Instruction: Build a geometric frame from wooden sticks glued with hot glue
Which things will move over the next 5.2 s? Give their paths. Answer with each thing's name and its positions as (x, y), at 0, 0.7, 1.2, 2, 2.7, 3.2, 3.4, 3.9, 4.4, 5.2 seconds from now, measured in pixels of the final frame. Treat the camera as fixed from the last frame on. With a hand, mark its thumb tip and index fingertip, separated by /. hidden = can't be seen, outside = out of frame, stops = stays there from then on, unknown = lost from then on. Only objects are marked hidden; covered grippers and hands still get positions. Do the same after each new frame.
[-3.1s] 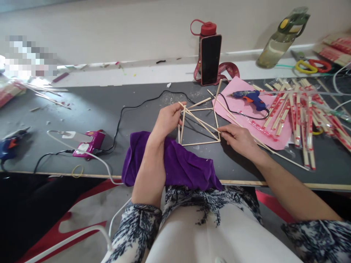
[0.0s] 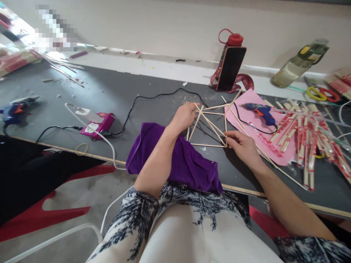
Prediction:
loose wooden stick: (211, 121) (211, 122) (213, 120) (215, 120) (214, 118) (214, 119) (214, 119) (227, 121) (246, 121) (238, 136)
left hand: (193, 111)/(200, 106) (194, 111)/(200, 109) (191, 111)/(197, 111) (197, 114)/(203, 109) (196, 112)/(205, 109) (198, 111)/(205, 108) (197, 111)/(203, 111) (188, 108)/(190, 112) (186, 92)/(189, 97) (193, 103)/(196, 99)
right hand: (227, 139)/(223, 136) (226, 138)/(222, 136) (235, 137)/(231, 135) (237, 138)/(232, 135) (234, 133)/(229, 131) (232, 134)/(228, 132) (234, 135)/(230, 132) (246, 137)/(241, 134) (260, 149)/(258, 142) (253, 154)/(251, 148)

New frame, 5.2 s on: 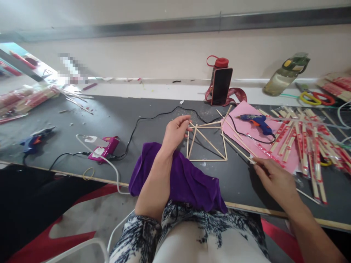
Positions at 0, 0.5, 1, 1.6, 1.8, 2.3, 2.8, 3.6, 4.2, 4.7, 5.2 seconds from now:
loose wooden stick: (237, 148) (236, 158) stops
wooden strut stick: (208, 141) (210, 139) (214, 135) (225, 135) (224, 132) (217, 129) (219, 127) (217, 128) (218, 129) (219, 130) (221, 131)
left hand: (189, 122)/(191, 117) (194, 123)/(197, 114) (197, 126)/(195, 115) (224, 161)/(221, 161) (225, 159)/(221, 158) (226, 159)/(222, 160) (225, 157)/(221, 159) (224, 157)/(221, 159) (224, 157)/(221, 159) (224, 143)/(223, 138) (226, 140)/(224, 140)
right hand: (255, 166)/(252, 160) (231, 152)/(227, 150) (220, 149)/(219, 151) (226, 149)/(224, 151) (227, 149)/(224, 151) (226, 149)/(224, 150) (225, 146)/(224, 148) (225, 148)/(225, 150) (225, 148)/(225, 150) (225, 148)/(223, 149) (228, 147)/(226, 147)

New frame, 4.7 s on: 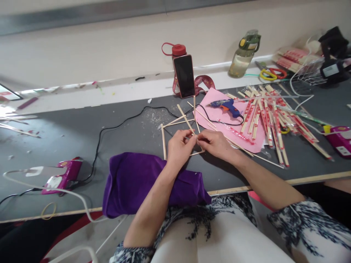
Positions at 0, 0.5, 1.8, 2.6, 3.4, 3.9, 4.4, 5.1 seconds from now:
wooden strut stick: (189, 125) (191, 126) (193, 127) (192, 128) (191, 128) (194, 129) stops
blue hot glue gun: (227, 106) (227, 106) (239, 93) hidden (245, 83) (233, 126) (225, 133) (223, 133)
pink paper sheet: (229, 121) (229, 121) (230, 111) hidden (225, 111) stops
left hand: (196, 137)/(195, 132) (197, 134)/(197, 134) (197, 135)/(199, 137) (197, 136)/(199, 138) (197, 137)/(199, 139) (200, 137)/(200, 142) (201, 140)/(202, 145) (201, 139)/(202, 144)
right hand: (199, 141)/(198, 143) (201, 140)/(199, 141) (239, 100)/(239, 101) unknown

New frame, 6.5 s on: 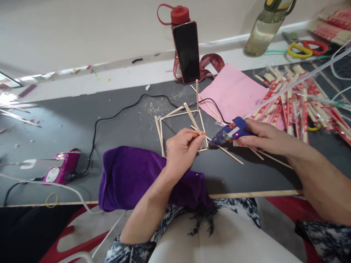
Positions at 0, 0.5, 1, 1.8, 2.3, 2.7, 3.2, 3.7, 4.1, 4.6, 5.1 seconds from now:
blue hot glue gun: (231, 131) (231, 133) (231, 133) (233, 134) (234, 133) (234, 133) (234, 133) (236, 134) (238, 132) (237, 133) (259, 106)
right hand: (238, 141)/(238, 138) (238, 140)/(238, 136) (238, 141)/(238, 137) (239, 142)/(239, 138) (239, 141)/(238, 137) (239, 142)/(239, 137) (239, 142)/(239, 138) (238, 142)/(237, 137) (242, 140)/(238, 134) (239, 141)/(239, 137) (253, 114)/(253, 114)

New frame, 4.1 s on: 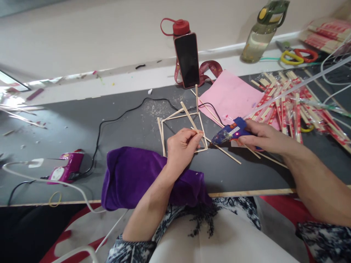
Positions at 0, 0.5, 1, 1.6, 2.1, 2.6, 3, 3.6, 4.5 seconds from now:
wooden strut stick: (194, 125) (194, 125) (192, 125) (193, 127) (193, 129) (196, 128) (192, 127) (197, 125) (201, 122)
blue hot glue gun: (232, 131) (230, 132) (249, 108) (249, 100) (243, 102) (225, 113) stops
left hand: (202, 135)/(202, 140) (202, 135)/(202, 140) (200, 135)/(201, 139) (199, 138)/(201, 142) (201, 139)/(202, 147) (201, 139)/(202, 148) (198, 138)/(200, 148) (203, 151)/(203, 146) (203, 150)/(205, 150)
right hand: (238, 140)/(235, 135) (236, 142)/(236, 138) (249, 116)/(249, 116) (247, 106)/(248, 105) (244, 106)/(246, 102) (229, 115)/(227, 111) (194, 131)/(192, 128) (194, 133)/(195, 137) (198, 133)/(201, 141)

